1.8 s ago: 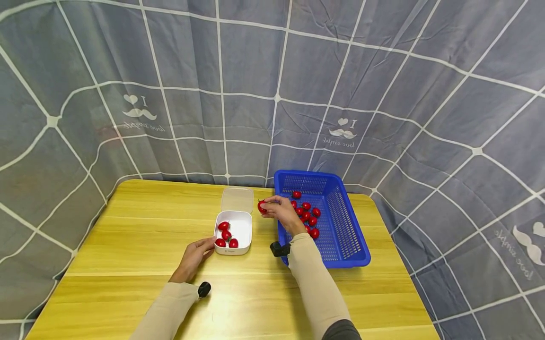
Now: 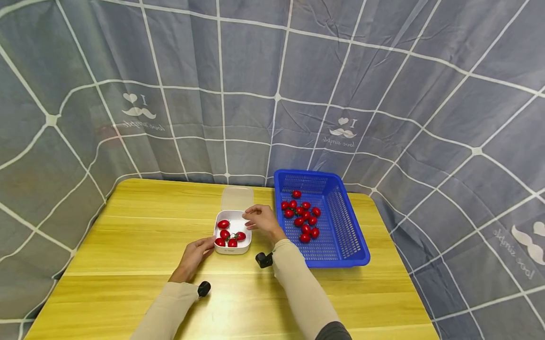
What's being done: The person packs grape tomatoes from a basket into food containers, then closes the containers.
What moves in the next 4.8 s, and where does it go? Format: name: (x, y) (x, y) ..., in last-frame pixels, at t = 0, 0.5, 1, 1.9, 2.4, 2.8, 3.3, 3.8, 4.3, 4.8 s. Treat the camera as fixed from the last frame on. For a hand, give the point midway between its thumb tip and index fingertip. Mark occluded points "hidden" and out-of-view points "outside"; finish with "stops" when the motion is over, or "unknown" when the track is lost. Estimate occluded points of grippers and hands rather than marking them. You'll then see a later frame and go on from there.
red grape tomato: (305, 237) (305, 237) (305, 237) (305, 237) (305, 237) (293, 254) (292, 253) (291, 235) (289, 222) (278, 217)
right hand: (240, 215) (262, 204) (284, 208) (301, 235) (292, 248) (289, 256) (287, 255) (286, 236) (285, 220) (275, 216)

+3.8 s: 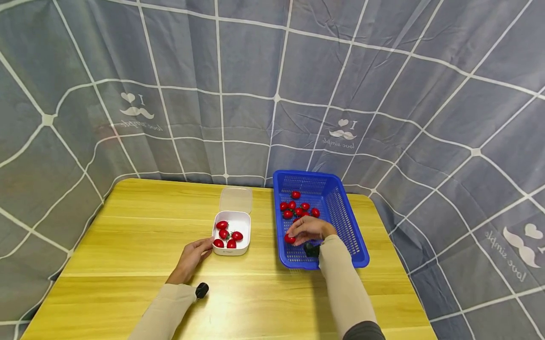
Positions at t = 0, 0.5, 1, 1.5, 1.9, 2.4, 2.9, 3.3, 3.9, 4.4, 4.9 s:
red grape tomato: (290, 238) (288, 225) (277, 220) (257, 218) (244, 219) (230, 228) (227, 232) stops
right hand: (285, 237) (284, 221) (274, 217) (254, 216) (241, 217) (227, 226) (222, 228) (236, 217) (266, 204) (287, 204) (296, 214)

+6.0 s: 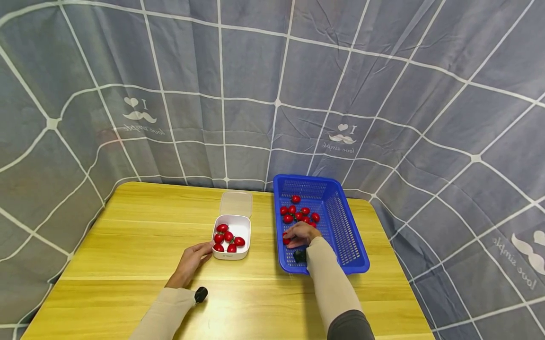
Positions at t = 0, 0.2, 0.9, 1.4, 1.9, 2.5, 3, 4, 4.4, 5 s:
red grape tomato: (287, 239) (287, 239) (286, 226) (284, 215) (266, 213) (246, 223) (233, 233) stops
right hand: (281, 238) (280, 238) (281, 224) (279, 213) (261, 211) (239, 223) (227, 234) (245, 218) (264, 212) (288, 217)

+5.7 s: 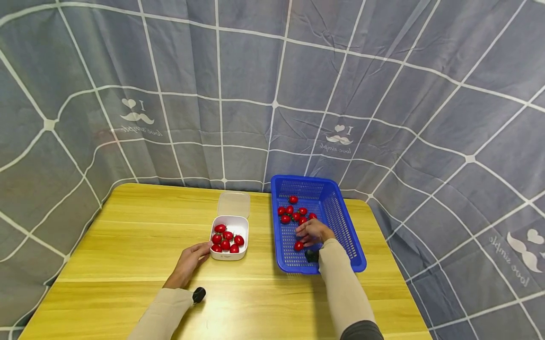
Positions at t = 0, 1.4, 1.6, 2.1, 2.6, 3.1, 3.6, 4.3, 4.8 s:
red grape tomato: (299, 246) (288, 261) (289, 262) (290, 261) (290, 256) (288, 236) (280, 223) (249, 219) (240, 222)
right hand: (296, 235) (283, 260) (284, 261) (283, 261) (283, 257) (283, 234) (275, 220) (245, 216) (235, 219)

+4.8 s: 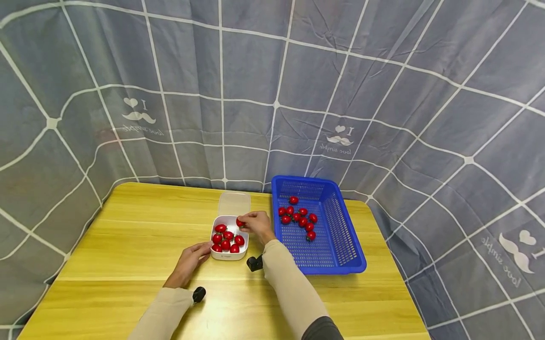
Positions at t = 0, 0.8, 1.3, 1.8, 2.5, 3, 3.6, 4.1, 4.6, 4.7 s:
red grape tomato: (311, 236) (311, 236) (311, 236) (311, 236) (311, 236) (311, 236) (308, 238) (300, 235) (293, 225) (293, 224)
right hand: (236, 219) (236, 218) (260, 206) (286, 207) (307, 220) (311, 229) (303, 238) (295, 235) (289, 227) (288, 225)

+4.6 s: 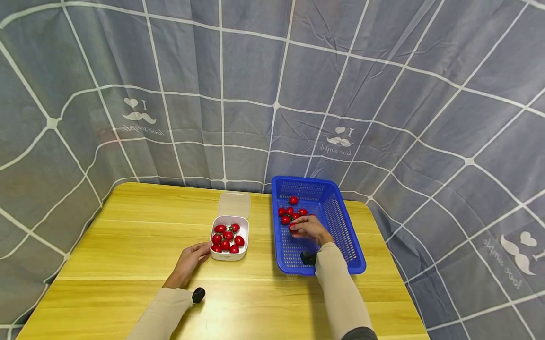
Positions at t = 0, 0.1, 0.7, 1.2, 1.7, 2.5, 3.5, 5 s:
red grape tomato: (293, 226) (292, 224) (280, 217) (259, 219) (245, 227) (233, 238) stops
right hand: (289, 227) (288, 225) (276, 216) (254, 217) (240, 227) (236, 232) (281, 208) (279, 225)

